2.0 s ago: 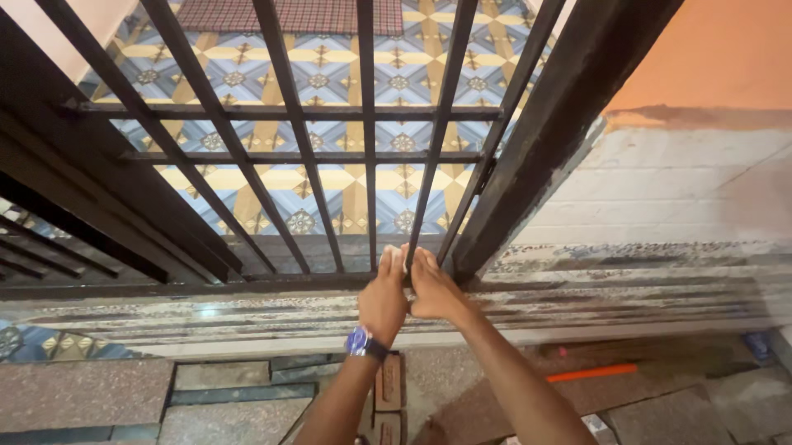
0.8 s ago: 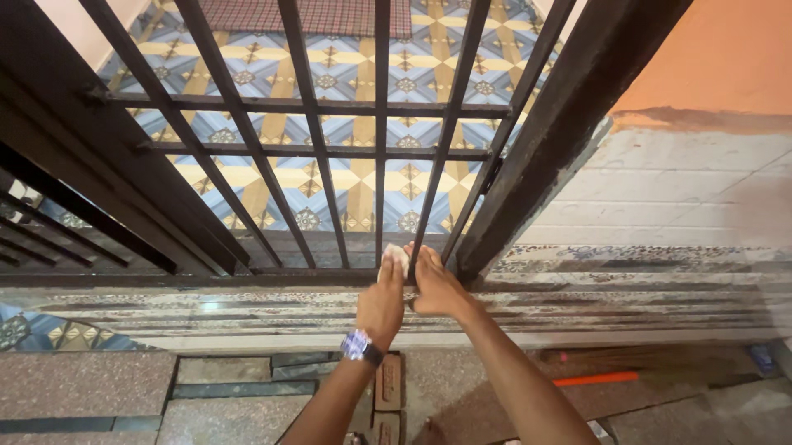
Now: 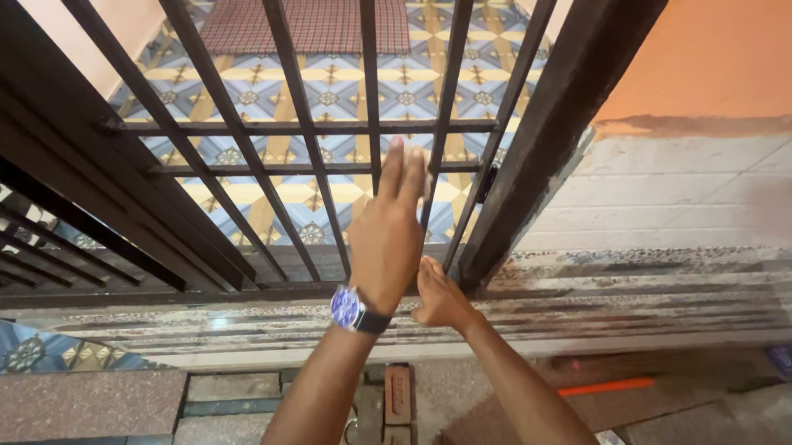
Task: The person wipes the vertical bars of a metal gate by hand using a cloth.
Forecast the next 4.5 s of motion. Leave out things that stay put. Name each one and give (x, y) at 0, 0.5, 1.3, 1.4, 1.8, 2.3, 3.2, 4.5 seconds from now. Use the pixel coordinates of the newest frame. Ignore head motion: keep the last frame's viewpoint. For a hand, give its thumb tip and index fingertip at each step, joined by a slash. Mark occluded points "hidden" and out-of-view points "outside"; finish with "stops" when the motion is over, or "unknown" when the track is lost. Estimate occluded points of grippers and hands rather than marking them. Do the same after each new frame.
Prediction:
small off-white cloth: (418, 171) (418, 165) (405, 150) (406, 109) (412, 121) (420, 119) (408, 157) (449, 182)
left hand: (398, 202)/(416, 154) (399, 219)/(417, 162) (389, 183)/(402, 160) (383, 161)/(405, 108) (402, 185)/(416, 121) (406, 160)/(422, 102) (381, 202)/(410, 150) (311, 186)/(253, 155)
right hand: (415, 308)/(411, 255) (417, 307)/(404, 254) (414, 312)/(412, 260) (415, 310)/(411, 263) (414, 308)/(413, 254) (414, 309)/(411, 261) (417, 305)/(413, 262) (459, 198)/(465, 170)

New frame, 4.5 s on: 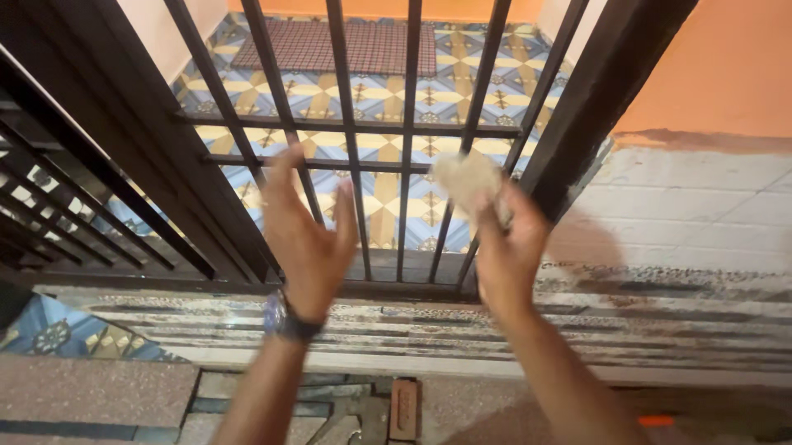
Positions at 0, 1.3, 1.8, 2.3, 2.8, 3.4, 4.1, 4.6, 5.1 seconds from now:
small off-white cloth: (470, 183) (410, 92) (422, 168) (415, 168) (408, 161) (414, 206) (411, 209) (412, 211) (407, 249)
left hand: (343, 179)/(295, 146) (314, 103)/(307, 99) (313, 103)/(307, 98) (312, 107)/(306, 102) (309, 108)/(306, 105) (308, 106)/(304, 102) (310, 104)/(304, 106) (305, 105)/(302, 104) (302, 109)/(298, 104)
right hand: (479, 198)/(486, 172) (408, 121)/(429, 81) (411, 186)/(436, 155) (407, 191)/(404, 195) (398, 209)/(386, 213) (403, 237)/(391, 252) (407, 223)/(417, 191) (408, 223)/(416, 188) (404, 264)/(409, 242)

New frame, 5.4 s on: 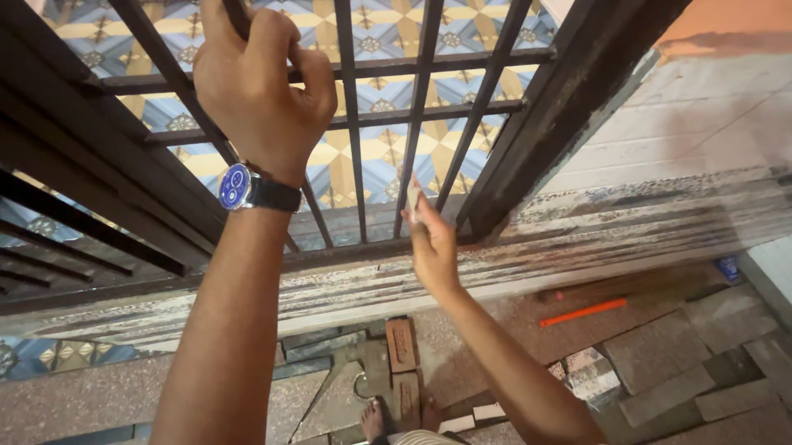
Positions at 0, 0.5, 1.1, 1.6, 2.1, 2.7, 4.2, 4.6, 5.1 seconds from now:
small off-white cloth: (413, 201) (401, 246) (400, 232) (400, 243) (402, 236) (403, 243) (402, 233) (400, 229) (401, 220)
right hand: (411, 217)/(412, 183) (405, 262)/(402, 238) (406, 249)/(398, 225) (410, 257)/(390, 235) (409, 254)/(397, 232) (404, 241)/(408, 238) (405, 233)/(409, 229) (402, 224)/(411, 223) (405, 214)/(403, 218)

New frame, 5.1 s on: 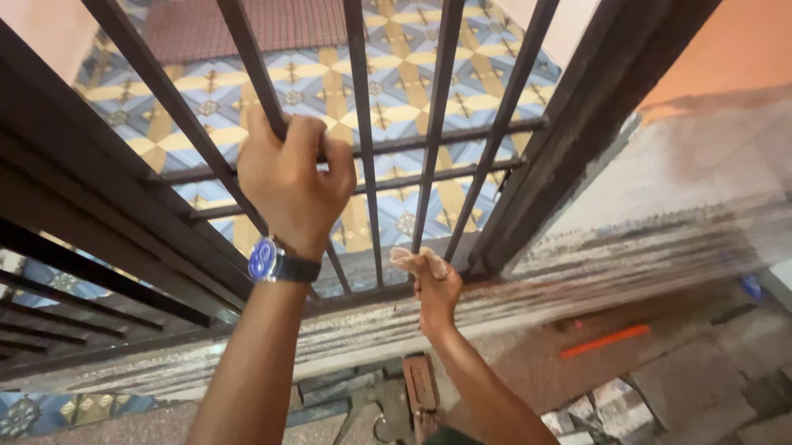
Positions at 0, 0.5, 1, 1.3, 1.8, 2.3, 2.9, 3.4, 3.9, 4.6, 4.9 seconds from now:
small off-white cloth: (417, 261) (418, 248) (418, 244) (421, 227) (422, 228) (430, 208) (429, 183) (433, 176) (433, 141) (430, 154) (424, 205)
left hand: (320, 136)/(318, 140) (326, 138)/(324, 137) (324, 141)/(321, 143) (326, 145)/(324, 145) (323, 146)/(322, 146) (322, 146)/(322, 147) (322, 146)/(322, 146) (319, 149)/(319, 153) (318, 154)/(318, 160) (317, 152)/(319, 147) (325, 159)/(318, 127)
right hand: (421, 256)/(418, 258) (419, 245)/(419, 251) (419, 240)/(418, 240) (423, 222)/(426, 227) (424, 221)/(428, 218) (429, 200)/(445, 197) (431, 179)/(446, 183) (430, 164)/(451, 171) (432, 133)/(454, 142) (427, 150)/(445, 149) (425, 201)/(434, 197)

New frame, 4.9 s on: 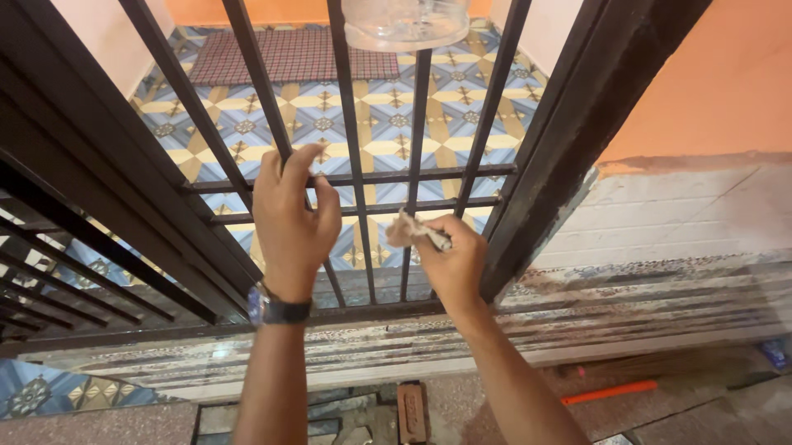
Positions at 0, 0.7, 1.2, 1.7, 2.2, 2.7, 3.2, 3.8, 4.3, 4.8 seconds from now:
small off-white cloth: (413, 231) (385, 186) (419, 158) (427, 181) (425, 191) (414, 206) (416, 209) (411, 207) stops
left hand: (320, 183)/(315, 155) (403, 190)/(388, 192) (421, 176)/(415, 141) (422, 193)/(417, 148) (417, 225)/(417, 175) (406, 227)/(404, 194) (413, 225)/(414, 191) (413, 224)/(410, 192) (411, 206)/(411, 181) (411, 220)/(411, 189)
right hand: (414, 227)/(423, 224) (450, 191)/(507, 138) (436, 195)/(496, 134) (455, 190)/(494, 139) (455, 189)/(495, 139) (452, 189)/(494, 136) (447, 189)/(495, 134) (450, 198)/(493, 134) stops

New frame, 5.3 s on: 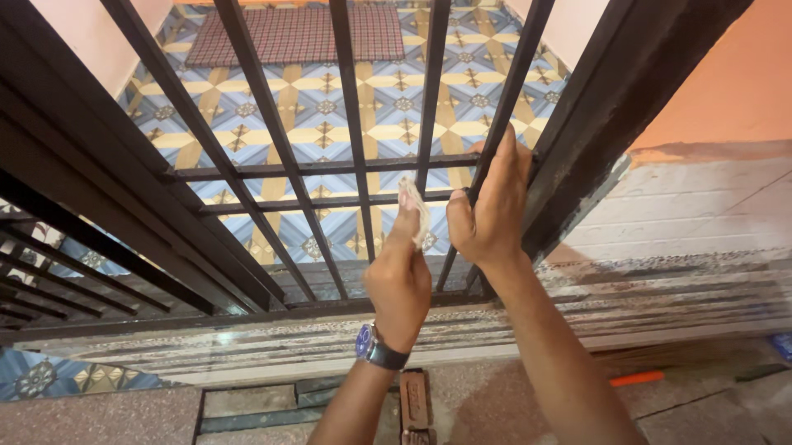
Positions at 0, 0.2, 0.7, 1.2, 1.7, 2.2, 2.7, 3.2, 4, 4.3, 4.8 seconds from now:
small off-white cloth: (413, 210) (413, 230) (404, 244) (399, 244) (405, 242) (405, 254) (403, 271) (402, 279) (401, 289) (404, 283) (401, 293)
left hand: (409, 237)/(411, 198) (409, 253)/(408, 219) (410, 250)/(406, 225) (411, 258)/(403, 231) (412, 263)/(402, 232) (408, 265)/(400, 238) (411, 280)/(402, 255) (411, 293)/(402, 270) (406, 297)/(402, 277) stops

